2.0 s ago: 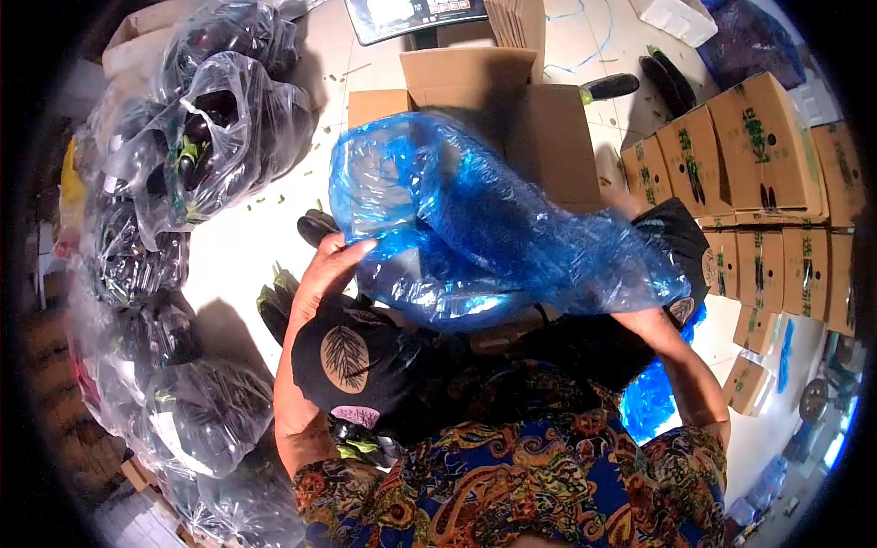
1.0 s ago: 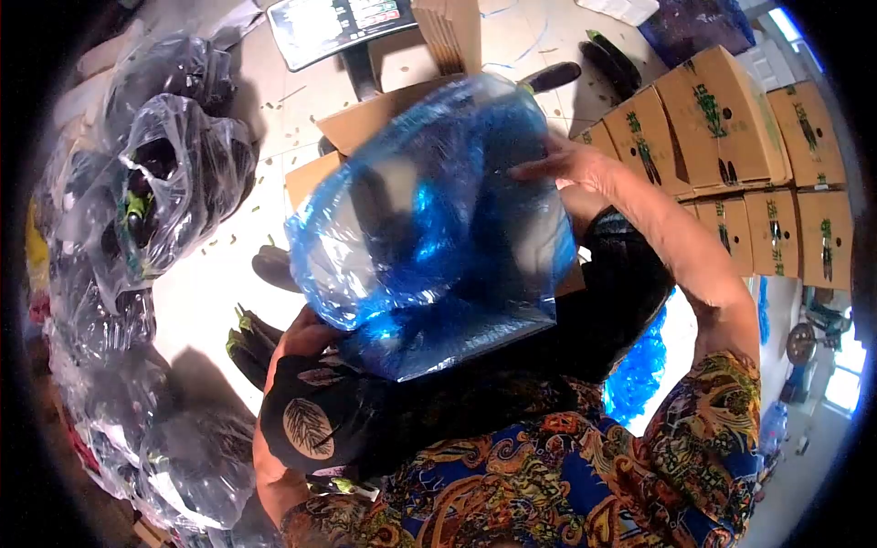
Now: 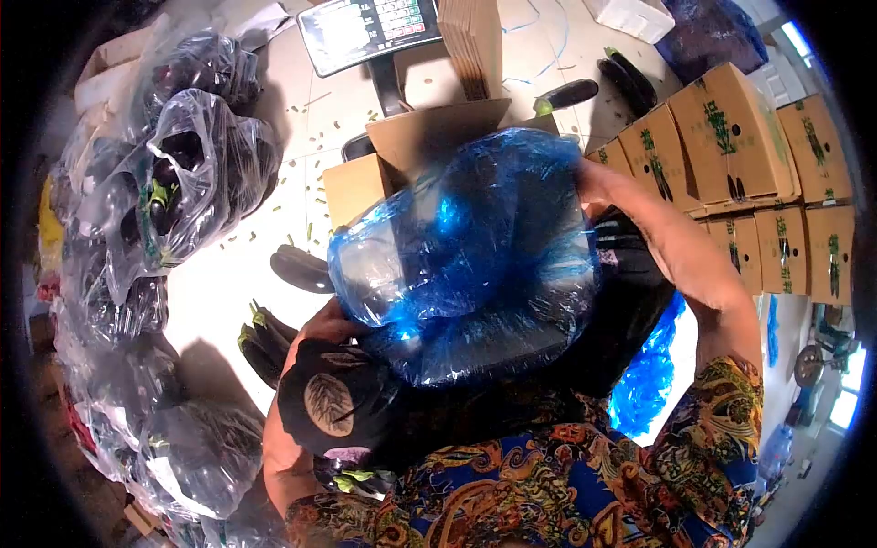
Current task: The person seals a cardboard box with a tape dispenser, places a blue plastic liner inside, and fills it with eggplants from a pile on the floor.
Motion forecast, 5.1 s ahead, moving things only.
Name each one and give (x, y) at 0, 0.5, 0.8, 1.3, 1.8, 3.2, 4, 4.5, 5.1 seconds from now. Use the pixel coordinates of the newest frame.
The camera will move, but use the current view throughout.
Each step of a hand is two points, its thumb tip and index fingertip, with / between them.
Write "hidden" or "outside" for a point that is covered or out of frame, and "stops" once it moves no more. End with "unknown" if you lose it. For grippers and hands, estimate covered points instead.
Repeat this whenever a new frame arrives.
blue plastic liner bag: (466, 260) (449, 229) (462, 234) (461, 206) (456, 238) (443, 205) (431, 214) (439, 200) (439, 200)
long dark eggplant: (299, 270) (299, 270) (299, 270) (299, 270) (299, 270) (240, 267) (297, 278) (279, 317) (279, 317)
right hand: (570, 189)/(568, 186) (595, 137)/(591, 121) (531, 129)/(522, 110) (539, 91)/(543, 98) (532, 135)/(534, 135) (493, 143)/(486, 141) (462, 92)/(451, 65) (426, 183)/(399, 176) (434, 194)/(415, 179)

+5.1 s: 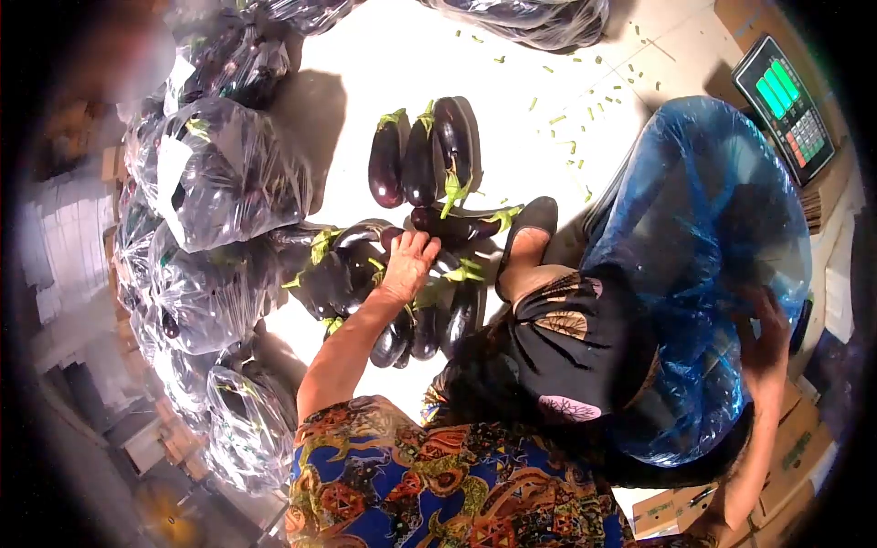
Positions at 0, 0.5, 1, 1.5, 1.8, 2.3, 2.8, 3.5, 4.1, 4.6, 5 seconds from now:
blue plastic liner bag: (706, 267) (706, 267) (706, 267) (704, 300) (703, 275) (695, 283) (695, 283) (695, 283) (735, 331) (764, 371) (701, 289)
long dark eggplant: (428, 258) (421, 202) (781, 370) (755, 297) hidden hidden hidden hidden hidden hidden hidden
dark eggplant with long green stem: hidden hidden hidden hidden hidden (367, 309) (356, 304) (419, 242) (812, 410) (797, 407) (785, 397)
left hand: (423, 264)/(438, 240) (409, 225)/(424, 181) (706, 362)/(782, 302) (684, 199)/(694, 178) (685, 202)/(689, 188) (394, 232)/(398, 201) (382, 316)/(380, 284) (419, 262)/(396, 230) (793, 338)/(845, 331) (788, 365)/(828, 385) (642, 227)/(666, 234)
right hand: (743, 310)/(746, 282) (750, 305)/(748, 291) (813, 354)/(775, 305) (736, 303)/(731, 277) (714, 337)/(719, 311) (728, 332)/(734, 310) (736, 334)/(742, 313) (749, 345)/(758, 318) (789, 345)/(782, 322) (813, 389)/(801, 334) (790, 409)/(784, 364)

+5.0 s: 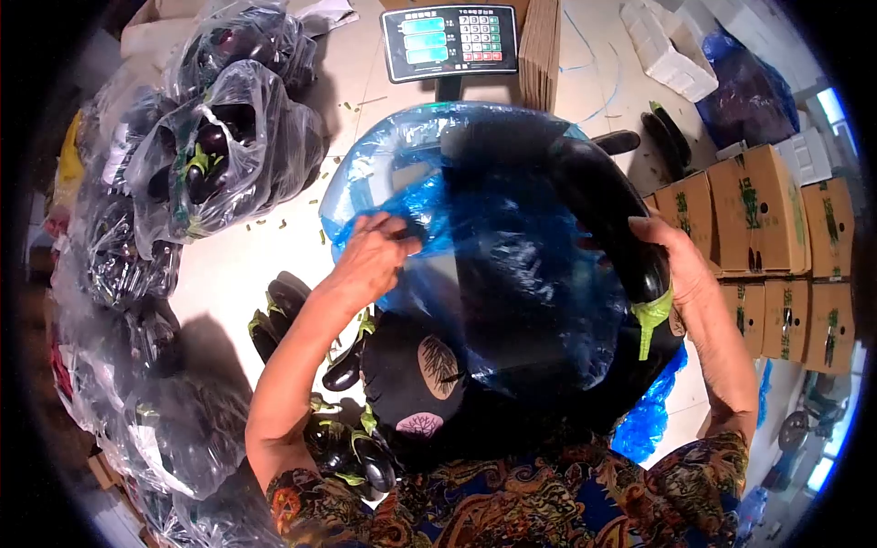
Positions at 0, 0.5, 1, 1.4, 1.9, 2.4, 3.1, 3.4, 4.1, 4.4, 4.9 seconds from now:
blue plastic liner bag: (486, 247) (485, 238) (482, 234) (483, 240) (482, 209) (481, 201) (495, 190) (501, 189) (495, 204) (486, 219) (488, 221)
dark eggplant with long green stem: (612, 226) (516, 223) hidden hidden hidden hidden hidden hidden hidden hidden hidden
curved dark eggplant: hidden hidden hidden hidden (336, 442) (323, 450) (301, 411) (289, 387) (272, 398) stops
plump glossy eggplant: (368, 463) (368, 463) (368, 463) (368, 463) (368, 463) (368, 463) (368, 463) (368, 463) (346, 445) (300, 427) (286, 372)
left hand: (389, 268)/(410, 253) (393, 280)/(395, 277) (403, 267)/(414, 251) (332, 299)/(334, 286) (297, 475)/(295, 476) (317, 443)/(299, 458) (296, 403)/(286, 397) (283, 394)/(285, 396) (352, 450)/(342, 433) (276, 434)/(295, 397) (279, 358)/(270, 354)
right hand: (633, 223)/(598, 204) (498, 234)/(515, 189) (480, 237)/(484, 201) (510, 211)/(499, 192) (523, 259)/(514, 239) (545, 256)/(539, 244) (571, 252)/(570, 248) (571, 249)/(570, 245) (558, 247)/(548, 241) (544, 237)/(532, 229) (552, 151)/(533, 145)

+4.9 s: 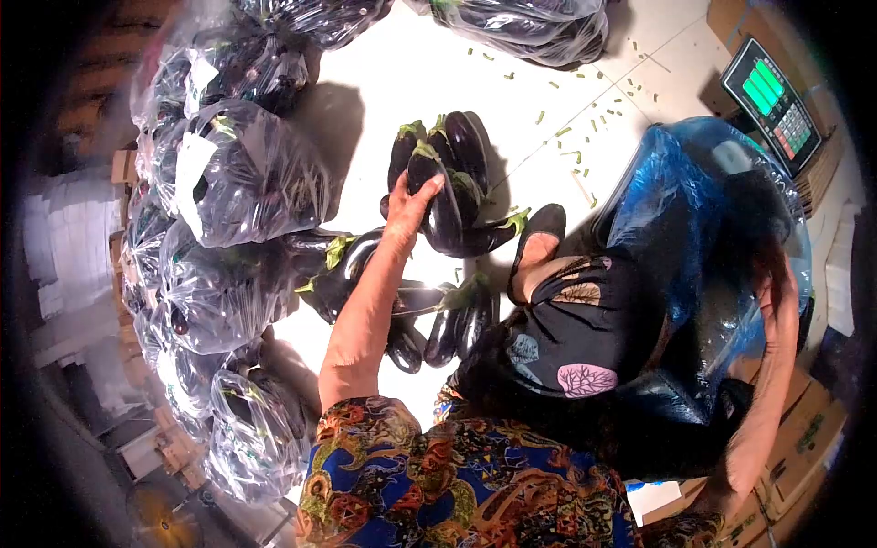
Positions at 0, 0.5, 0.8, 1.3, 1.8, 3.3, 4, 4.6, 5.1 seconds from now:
plump glossy eggplant: (434, 199) (424, 164) stops
long glossy eggplant: (343, 335) (343, 335) (343, 335) (323, 310) (475, 199) hidden (771, 330) (785, 314) (785, 314)
left hand: (441, 180)/(422, 168) (396, 200)/(384, 184) (352, 362)/(332, 332) (324, 316)/(319, 287) (393, 133)/(452, 134) unknown
right hand: (783, 263)/(773, 242) (807, 270)/(800, 242) (781, 266)/(777, 243) (777, 270)/(773, 246) (764, 276)/(762, 252) unknown

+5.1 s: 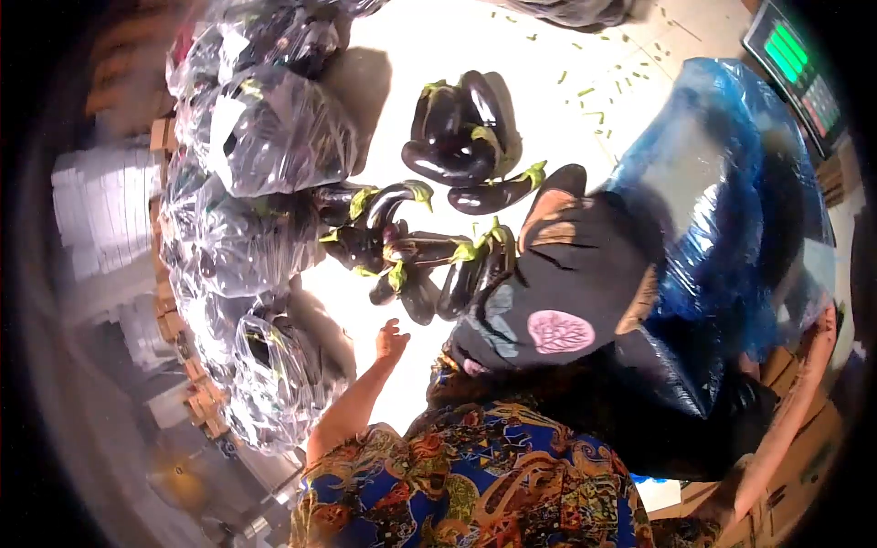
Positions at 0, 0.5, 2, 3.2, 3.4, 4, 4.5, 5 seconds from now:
blue plastic liner bag: (719, 219) (719, 219) (723, 249) (752, 248) (746, 246) (741, 242) (765, 227) (712, 243)
large purple eggplant: (459, 284) (466, 278) (736, 278) (738, 305) (726, 283) (763, 269) stops
left hand: (409, 336)/(397, 322) (477, 285)/(463, 263) (783, 258)/(760, 248) (768, 278)/(742, 258) (756, 261)/(743, 229) (745, 138)/(749, 135) (759, 85)/(751, 111) (692, 82)/(697, 106)
right hand: (824, 306)/(823, 291) (833, 289)/(837, 257) (790, 270)/(798, 262) (834, 259)/(828, 248) (832, 258)/(827, 248) (823, 265)/(822, 254) (847, 239)/(836, 228) (802, 213)/(798, 217)

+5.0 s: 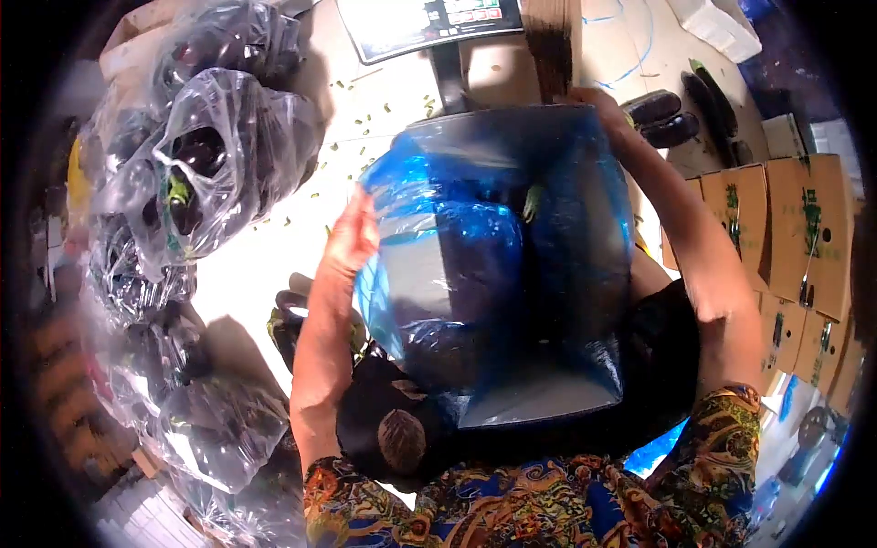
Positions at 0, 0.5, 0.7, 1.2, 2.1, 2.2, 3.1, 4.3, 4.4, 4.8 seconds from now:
blue plastic liner bag: (500, 260) (490, 272) (502, 268) (502, 250) (489, 219) (485, 221) (416, 282) stops
large dark eggplant: hidden hidden hidden hidden (423, 392) (423, 392) (344, 426) (416, 392) stops
left hand: (357, 177)/(384, 181) (342, 320)/(359, 305) (384, 311)/(389, 294) (396, 319)/(396, 301) (426, 448)/(419, 445) (423, 422)/(410, 416) (303, 422)/(336, 397) (342, 455)/(321, 460) (344, 453)/(326, 463) (338, 460)/(333, 459)
right hand: (559, 103)/(564, 107) (617, 160)/(606, 138) (494, 254)/(489, 217) (476, 278)/(464, 264) (540, 278)/(531, 266) (544, 275)/(536, 264) (537, 312)/(506, 302) (566, 254)/(543, 244) (575, 247)/(556, 234) (585, 241)/(558, 230)

